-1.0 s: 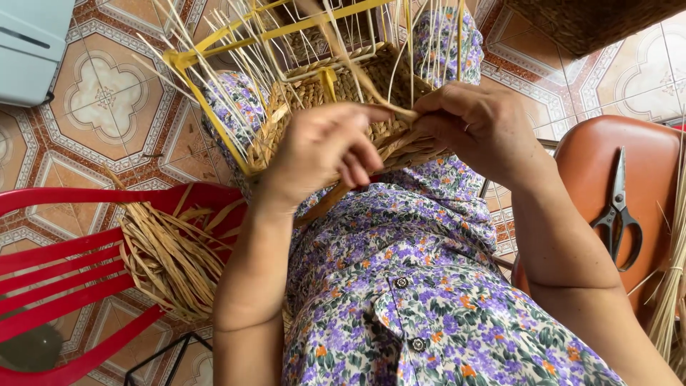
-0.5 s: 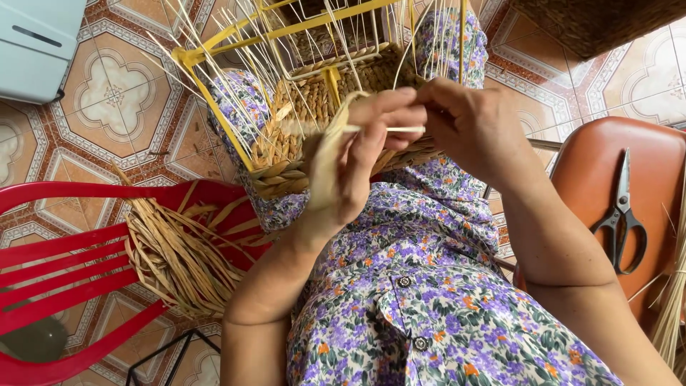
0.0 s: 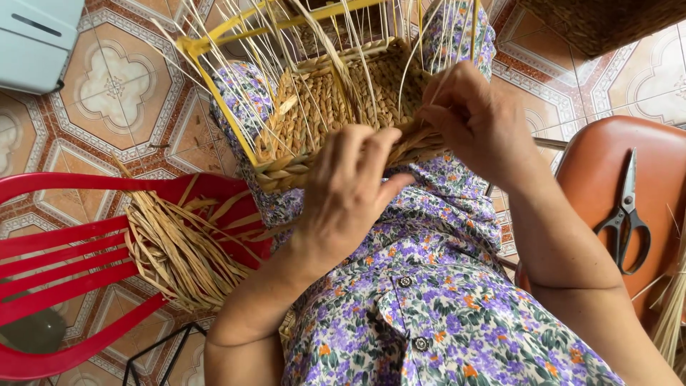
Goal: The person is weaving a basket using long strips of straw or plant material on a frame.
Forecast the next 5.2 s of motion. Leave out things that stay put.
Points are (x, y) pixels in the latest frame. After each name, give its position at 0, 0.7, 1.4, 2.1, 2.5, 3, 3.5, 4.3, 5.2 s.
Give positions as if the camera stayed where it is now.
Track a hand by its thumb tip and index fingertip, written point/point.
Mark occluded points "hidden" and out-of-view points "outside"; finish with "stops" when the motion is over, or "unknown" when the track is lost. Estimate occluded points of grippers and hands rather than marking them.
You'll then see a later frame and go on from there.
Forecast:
woven basket with yellow frame: (338, 96) (338, 98) (335, 94) (336, 94) (342, 96) (339, 98) (340, 97) (336, 105) (330, 109)
long straw strip: (339, 66) (306, 71) (306, 71) (393, 66) (290, 166) (248, 195) (263, 205) (306, 92) (225, 200)
long straw strip: hidden (275, 158) (330, 138) (412, 166) (390, 170) (384, 173) (391, 168) hidden (360, 188)
left hand: (409, 175)/(391, 134) (305, 174)/(329, 166) (382, 140)/(383, 122) (412, 112)/(405, 112) (365, 121)/(317, 27) (304, 179)/(295, 168) (360, 198)/(361, 190) (368, 172)/(367, 156) (345, 155)/(334, 147)
right hand: (430, 106)/(443, 99) (406, 140)/(398, 122) (410, 116)/(411, 108) (427, 107)/(429, 100) (398, 116)/(409, 108) (404, 112)/(412, 111) (451, 104)/(443, 99) (385, 128)/(385, 121) (378, 137)/(382, 135)

